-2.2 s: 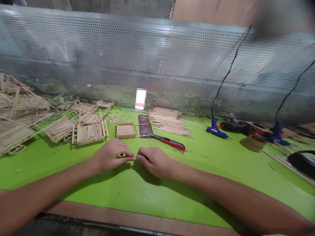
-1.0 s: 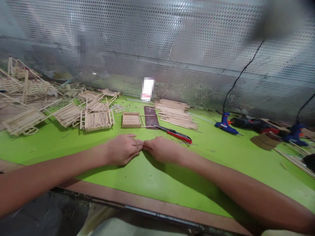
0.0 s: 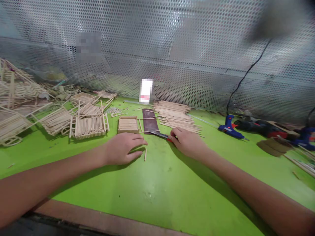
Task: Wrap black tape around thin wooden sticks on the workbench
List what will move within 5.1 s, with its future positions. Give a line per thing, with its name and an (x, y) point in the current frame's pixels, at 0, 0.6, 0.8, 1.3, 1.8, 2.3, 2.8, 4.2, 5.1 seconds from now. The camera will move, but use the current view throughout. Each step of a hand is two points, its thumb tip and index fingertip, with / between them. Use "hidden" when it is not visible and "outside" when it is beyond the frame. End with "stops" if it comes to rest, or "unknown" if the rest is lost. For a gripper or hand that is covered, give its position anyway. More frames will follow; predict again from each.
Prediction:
red and black utility knife: (169, 138) (161, 147) (154, 156) (154, 159) (154, 160) (153, 160) (148, 159) (151, 160) (145, 159)
short thin wooden stick: (146, 155) (146, 155) (146, 155) (146, 158) (145, 158) (144, 156) (141, 155) (144, 157) (138, 158)
left hand: (141, 152)/(145, 147) (139, 146)/(144, 141) (141, 156)/(146, 149) (140, 162)/(149, 157) (140, 163)/(149, 157) (143, 158)/(138, 160) (139, 157)/(137, 158) (144, 157)/(146, 154) (138, 157)/(139, 155)
right hand: (169, 136)/(171, 138) (163, 149)/(161, 149) (157, 159)/(158, 161) (160, 161)/(160, 163) (159, 163)/(160, 165) (159, 160)/(160, 165) (153, 159)/(155, 161) (155, 160)/(153, 161) (149, 159)/(147, 159)

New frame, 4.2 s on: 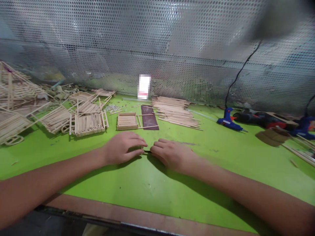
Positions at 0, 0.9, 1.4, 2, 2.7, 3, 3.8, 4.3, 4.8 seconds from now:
red and black utility knife: (150, 152) (144, 151) (142, 151) (144, 151) (145, 151) (143, 151) stops
short thin wooden stick: (143, 150) (138, 151) (135, 152) (139, 149) (138, 150) (136, 149) (136, 151) (135, 151) (135, 148)
left hand: (143, 151)/(146, 148) (138, 151)/(139, 150) (134, 156)/(143, 149) (138, 151)/(142, 146) (139, 150)/(138, 151) (138, 149)/(136, 150) (132, 153)/(140, 149) (131, 152)/(139, 149) (134, 149)/(134, 147)
right hand: (155, 154)/(153, 155) (149, 153)/(147, 153) (149, 153)/(147, 154) (150, 153)/(148, 153) (151, 153)/(150, 154) (149, 153)/(148, 153) (148, 152)/(146, 152) stops

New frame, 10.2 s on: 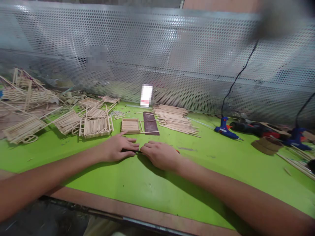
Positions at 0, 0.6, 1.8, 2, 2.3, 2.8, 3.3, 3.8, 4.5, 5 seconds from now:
red and black utility knife: (140, 151) (139, 151) (137, 149) (154, 134) (167, 138) stops
left hand: (135, 155)/(140, 150) (134, 156)/(140, 151) (132, 156)/(135, 150) (132, 153)/(139, 144) (134, 155)/(145, 145) (137, 160)/(147, 151) (135, 167)/(145, 161) (136, 164)/(145, 163) (141, 160)/(144, 156) (140, 155)/(140, 155)
right hand: (145, 153)/(143, 155) (144, 154)/(141, 154) (141, 151)/(138, 150) (151, 139)/(150, 139) (149, 141)/(148, 138) (140, 156)/(143, 160) (143, 160)/(145, 161) (144, 158)/(144, 163) (144, 159)/(146, 161) (143, 156)/(148, 159)

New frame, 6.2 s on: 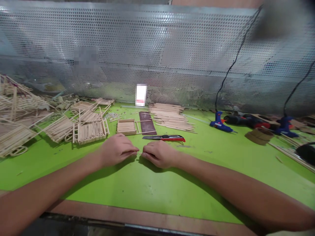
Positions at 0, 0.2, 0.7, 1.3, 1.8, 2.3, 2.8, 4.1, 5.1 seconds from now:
short thin wooden stick: (132, 151) (132, 151) (132, 152) (132, 153) (132, 153) (128, 153) (125, 154) (134, 154) (125, 153)
left hand: (137, 153)/(138, 152) (137, 152)/(138, 151) (137, 153)/(138, 152) (137, 153)/(138, 153) (138, 155)/(139, 154) (138, 156)/(140, 156) (137, 159)/(140, 159) (139, 156)/(140, 155) (137, 155)/(140, 156)

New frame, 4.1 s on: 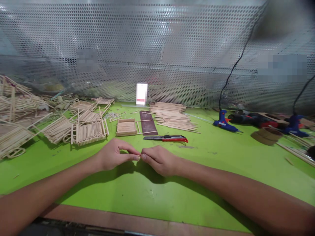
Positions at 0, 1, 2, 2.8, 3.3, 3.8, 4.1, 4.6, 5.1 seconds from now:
short thin wooden stick: (134, 155) (125, 155) (133, 153) (126, 153) hidden hidden hidden hidden hidden
left hand: (139, 158)/(140, 157) (137, 157)/(141, 157) (139, 155)/(140, 155) (136, 156)/(138, 155) (127, 142)/(127, 142) (104, 117)/(96, 127) (104, 122)/(102, 125) (108, 124)/(106, 127) (112, 125)/(112, 128)
right hand: (140, 156)/(148, 162) (141, 156)/(148, 162) (141, 155)/(140, 155) (144, 156)/(144, 155) (144, 156)/(144, 155) (144, 156)/(145, 156) (143, 156)/(145, 156) (143, 157)/(145, 156) (143, 156)/(142, 155)

